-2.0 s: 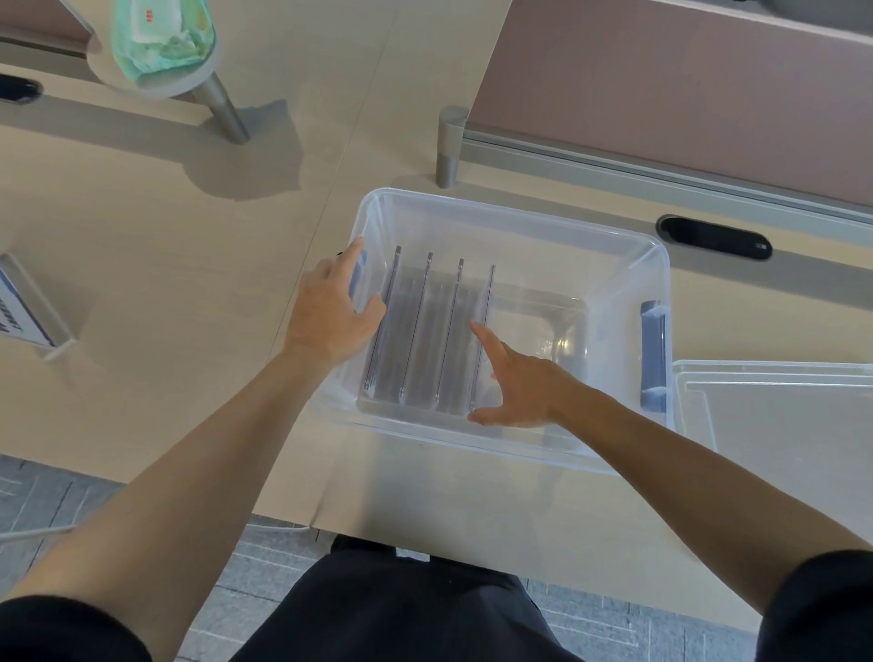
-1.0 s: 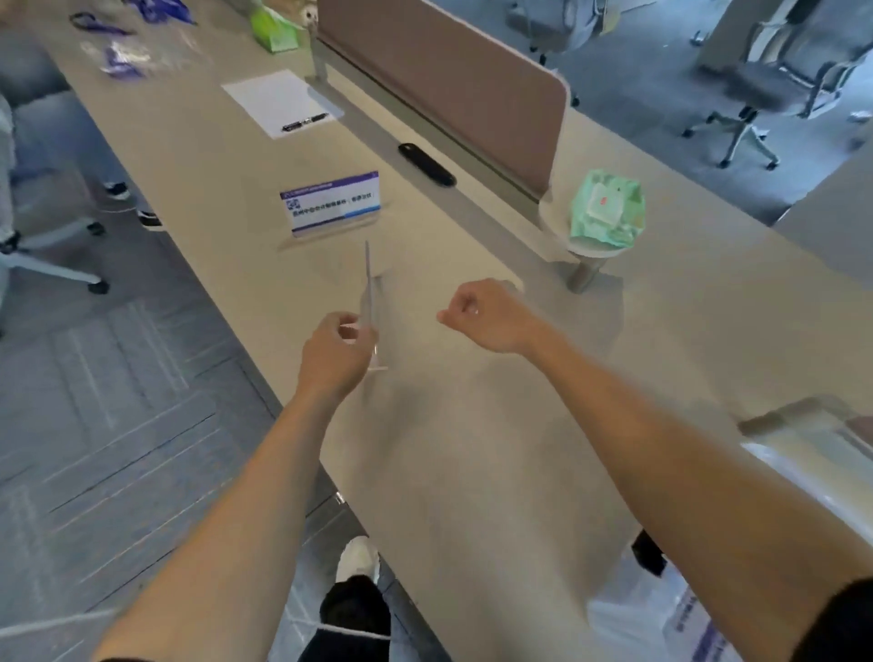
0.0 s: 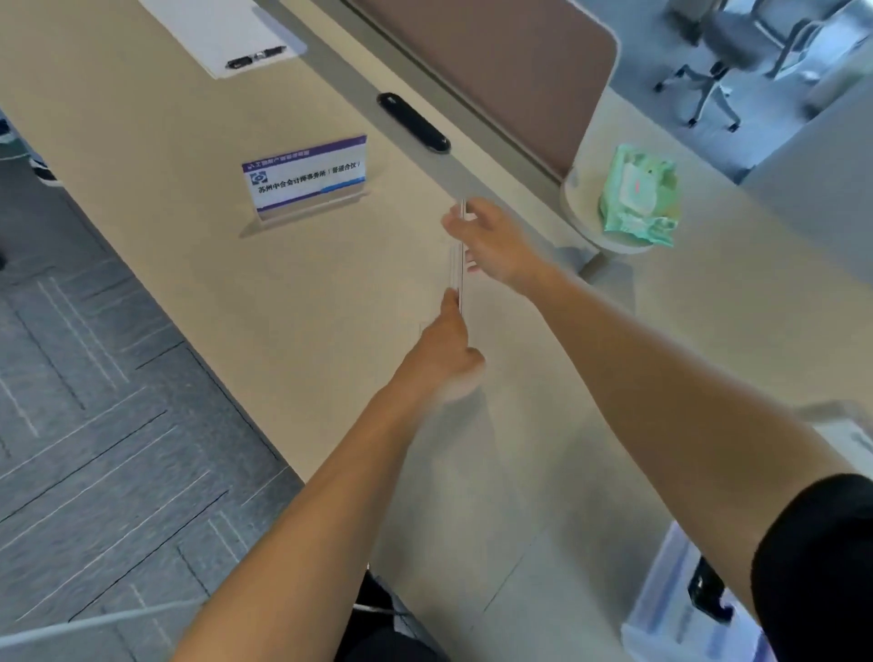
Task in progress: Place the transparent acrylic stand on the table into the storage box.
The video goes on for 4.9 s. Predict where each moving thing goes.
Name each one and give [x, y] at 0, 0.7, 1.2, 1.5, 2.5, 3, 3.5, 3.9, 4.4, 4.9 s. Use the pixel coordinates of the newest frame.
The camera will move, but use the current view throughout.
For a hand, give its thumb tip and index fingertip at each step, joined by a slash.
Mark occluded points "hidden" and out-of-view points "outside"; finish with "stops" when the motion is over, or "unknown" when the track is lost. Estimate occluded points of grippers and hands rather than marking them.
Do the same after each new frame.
clear acrylic stand with printed card: [460, 273] outside outside outside outside outside outside outside outside outside
left hand: [473, 353]/[459, 289] outside outside outside outside [767, 635]/[772, 569] [763, 624]/[765, 555] [753, 621]/[763, 554] [753, 622]/[765, 555] [760, 626]/[773, 558]
right hand: [442, 216]/[446, 222] outside outside outside outside outside outside outside outside outside

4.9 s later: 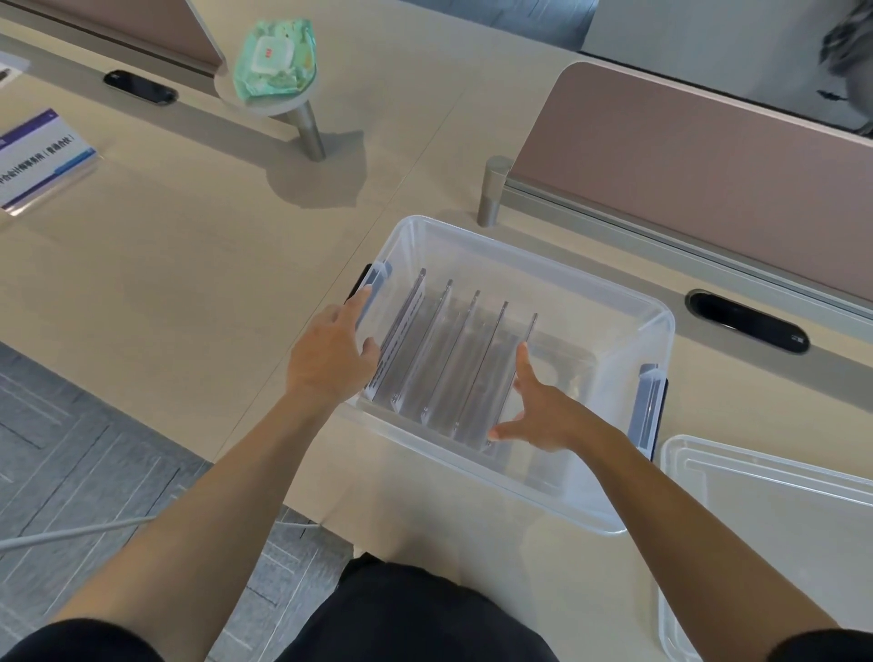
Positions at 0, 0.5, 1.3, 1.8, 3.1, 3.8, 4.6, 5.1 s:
clear acrylic stand with printed card: [42, 161] [42, 161] [42, 161] [42, 161] [44, 157] [101, 219] [76, 258] [278, 305]
left hand: [369, 337]/[363, 285] [247, 389]/[246, 367] outside outside outside [40, 252]/[71, 205] [7, 400]/[43, 272] [217, 488]/[174, 315]
right hand: [486, 434]/[519, 337] [373, 355]/[383, 332] outside outside [20, 129]/[35, 127] [86, 139]/[73, 147] outside [152, 266]/[276, 128]

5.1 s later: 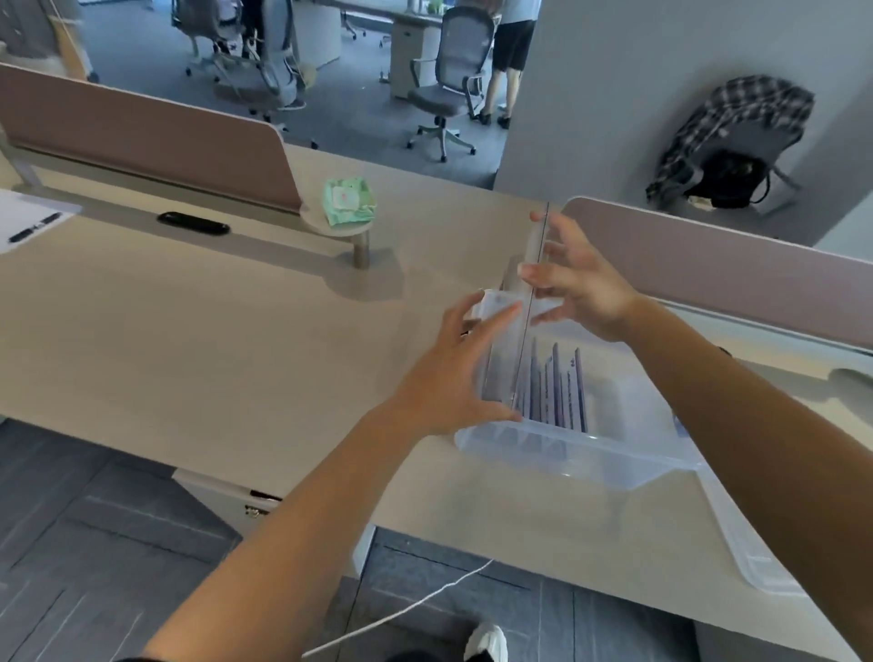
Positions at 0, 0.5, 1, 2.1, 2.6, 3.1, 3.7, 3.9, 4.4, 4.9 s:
clear acrylic stand with printed card: [524, 308] [663, 304] [657, 292] [626, 395] [604, 410] stops
left hand: [524, 414]/[518, 300] [655, 398]/[696, 298] [663, 372]/[681, 298] [548, 365]/[534, 340] [493, 359]/[482, 324] [496, 352]/[479, 320] [493, 345]/[482, 316] [494, 342]/[485, 313] [494, 342]/[484, 313] [488, 352]/[479, 321]
right hand: [515, 274]/[527, 218] [670, 269]/[650, 226] [664, 232]/[652, 224] [636, 364]/[632, 358] [613, 376]/[606, 369] [600, 402]/[606, 367] [597, 412]/[599, 372] [596, 411]/[598, 372] [596, 409]/[598, 370] [596, 397]/[599, 368]

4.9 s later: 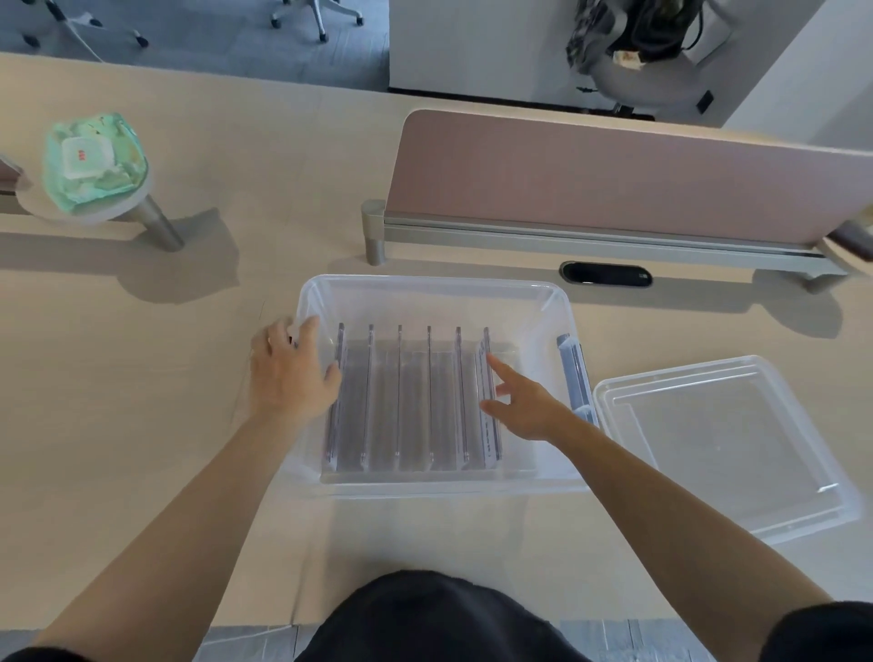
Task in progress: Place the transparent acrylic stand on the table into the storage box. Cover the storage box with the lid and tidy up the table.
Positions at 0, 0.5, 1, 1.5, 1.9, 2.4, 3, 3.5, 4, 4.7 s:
translucent plastic box lid: [723, 450] [723, 450] [723, 450] [723, 460] [730, 456] [721, 459] [812, 354] [833, 505] [785, 506] [818, 474]
left hand: [329, 373]/[311, 329] [560, 372]/[557, 359] [677, 420]/[634, 370] [646, 434]/[609, 384] [632, 398]/[615, 365] [655, 425]/[599, 379] [721, 324]/[696, 282] [731, 431]/[700, 445] [700, 481]/[648, 437] [727, 462]/[681, 442]
right hand: [479, 400]/[484, 353] [646, 382]/[643, 385] [740, 398]/[727, 365] [702, 397]/[676, 352] [719, 388]/[696, 356] [714, 416]/[692, 363] [819, 323]/[824, 288] outside/[862, 489] outside/[858, 502] outside

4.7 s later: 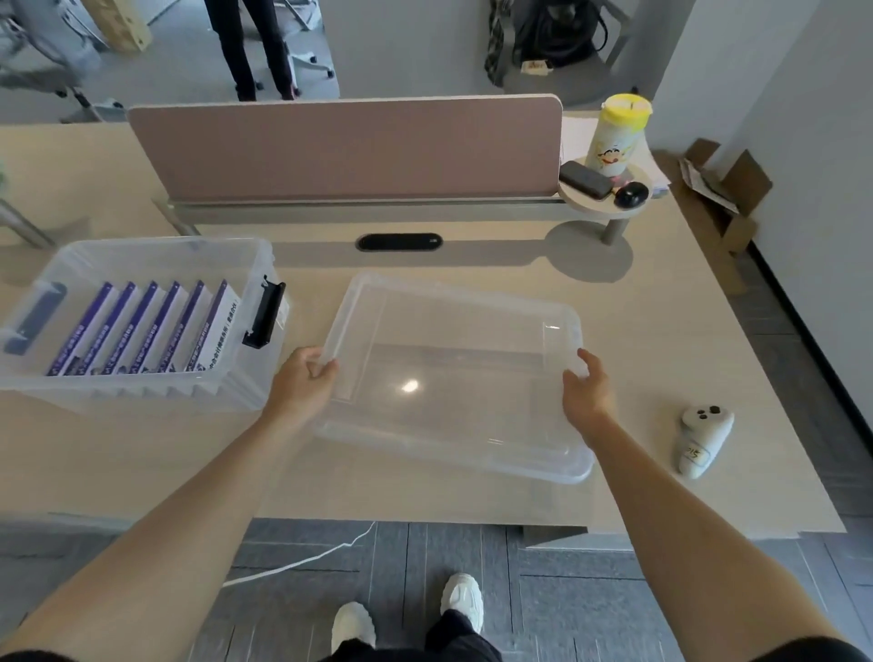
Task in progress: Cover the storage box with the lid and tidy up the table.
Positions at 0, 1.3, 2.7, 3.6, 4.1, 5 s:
translucent plastic box lid: [454, 377] [51, 283] [139, 312] [146, 310] [159, 318] [159, 318]
left hand: [335, 359]/[320, 350] outside [48, 304]/[59, 282] [122, 295]/[135, 267] [53, 291]/[41, 293] [86, 281]/[20, 281]
right hand: [569, 372]/[576, 353] [212, 251]/[200, 247] [208, 284]/[238, 263] [141, 293]/[160, 265] [238, 281]/[291, 281] [190, 291]/[269, 297]

